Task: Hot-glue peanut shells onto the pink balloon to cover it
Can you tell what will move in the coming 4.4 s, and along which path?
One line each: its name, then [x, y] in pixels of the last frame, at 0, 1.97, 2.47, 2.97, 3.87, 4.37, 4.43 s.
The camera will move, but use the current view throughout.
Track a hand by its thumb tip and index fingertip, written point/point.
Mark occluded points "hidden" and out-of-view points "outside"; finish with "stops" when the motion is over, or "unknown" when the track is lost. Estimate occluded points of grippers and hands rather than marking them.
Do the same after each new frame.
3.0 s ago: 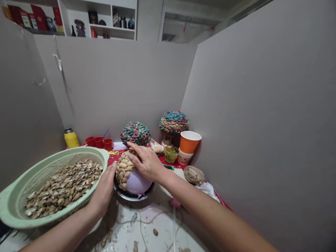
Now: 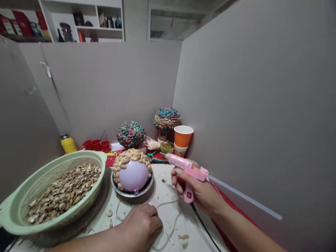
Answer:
pink hot glue gun: [188, 170] hidden hidden [180, 185] [186, 195] [182, 195] [182, 197]
peanut shell piece: hidden hidden hidden [74, 170] [166, 193] [164, 197] [164, 199]
left hand: [158, 227]/[158, 234] [78, 176]/[80, 176] [78, 169]/[77, 170] [82, 171]/[77, 170] [168, 185]/[164, 189] [164, 190]/[161, 197] [165, 191]/[160, 198]

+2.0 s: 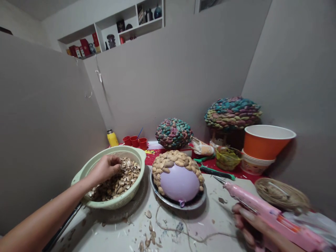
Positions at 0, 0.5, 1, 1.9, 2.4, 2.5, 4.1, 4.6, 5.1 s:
pink hot glue gun: hidden hidden [262, 218] [278, 242] [269, 240] [269, 242] hidden [240, 239] [253, 246]
peanut shell piece: hidden hidden [118, 161] [237, 223] [232, 228] [233, 231] [190, 200] [209, 233] [205, 230]
left hand: [121, 168]/[123, 168] [121, 161]/[120, 162] [125, 164]/[120, 162] [242, 214]/[229, 214] [233, 218]/[226, 226] [236, 221]/[224, 226] [191, 202]/[189, 198] [208, 232]/[204, 227] [207, 232]/[205, 225]

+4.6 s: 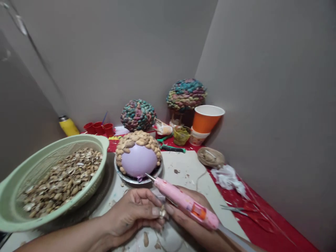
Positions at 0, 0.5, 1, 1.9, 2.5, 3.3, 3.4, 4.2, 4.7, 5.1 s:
pink hot glue gun: [185, 204] [194, 207] [206, 212] [200, 219] [200, 219] [198, 215] stops
peanut shell piece: [163, 212] [160, 211] [152, 196] [148, 189] [149, 189] [149, 191] [149, 190] [148, 188] [147, 186] [146, 185]
left hand: [162, 213]/[159, 208] [161, 213]/[160, 204] [153, 199]/[149, 192] [150, 190]/[145, 184] [151, 190]/[145, 184] [151, 191]/[145, 183] [150, 190]/[144, 182] [148, 188]/[144, 178] [147, 188]/[141, 176] [145, 187]/[139, 174]

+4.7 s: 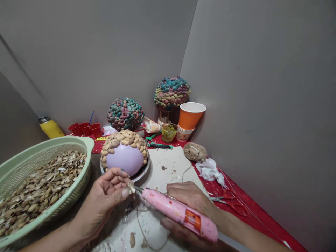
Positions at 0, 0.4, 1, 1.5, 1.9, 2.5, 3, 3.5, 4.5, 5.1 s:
pink hot glue gun: [179, 213] [179, 214] [178, 214] [177, 214] [178, 214] [177, 215] [177, 215] [176, 215] [165, 172] [165, 180]
peanut shell piece: [131, 188] [130, 186] [129, 185] [129, 184] [131, 187] [132, 186] [130, 185] [129, 183] [124, 183] [102, 159]
left hand: [131, 189]/[125, 177] [129, 189]/[124, 175] [128, 186]/[122, 173] [128, 184]/[123, 172] [131, 189]/[125, 176] [130, 188]/[125, 175] [130, 185]/[124, 173] [128, 185]/[122, 173] [122, 187]/[113, 178] [102, 169]/[95, 168]
right hand: [160, 218]/[176, 218] [160, 217]/[176, 217] [160, 217]/[176, 219] [161, 218]/[177, 219] [160, 220]/[178, 221] [161, 219]/[178, 221] [161, 218]/[176, 221] [159, 217]/[176, 220] [169, 178]/[172, 173] [131, 143]/[129, 131]

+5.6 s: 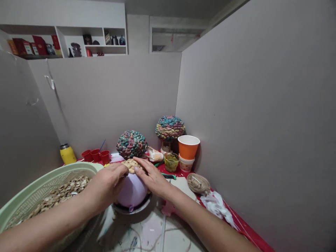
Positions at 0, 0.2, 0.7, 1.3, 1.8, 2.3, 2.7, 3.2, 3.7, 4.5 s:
shell-covered lilac balloon: [131, 184] [132, 184] [132, 184] [133, 185] [131, 185] [131, 188] [133, 190] stops
peanut shell piece: [129, 172] [132, 172] [135, 173] [133, 173] [129, 174] [129, 178] stops
left hand: [123, 177]/[129, 179] [126, 178]/[134, 182] [131, 183]/[140, 183] [130, 176]/[137, 174] [131, 165]/[133, 158] [128, 166]/[133, 160] [130, 167]/[134, 161] [130, 168]/[135, 162] [130, 167]/[135, 162] [129, 165]/[135, 162]

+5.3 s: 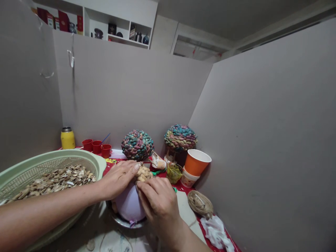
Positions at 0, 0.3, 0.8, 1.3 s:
right hand: [141, 188]/[136, 186] [141, 186]/[138, 186] [141, 184]/[145, 162] [138, 184]/[141, 164]

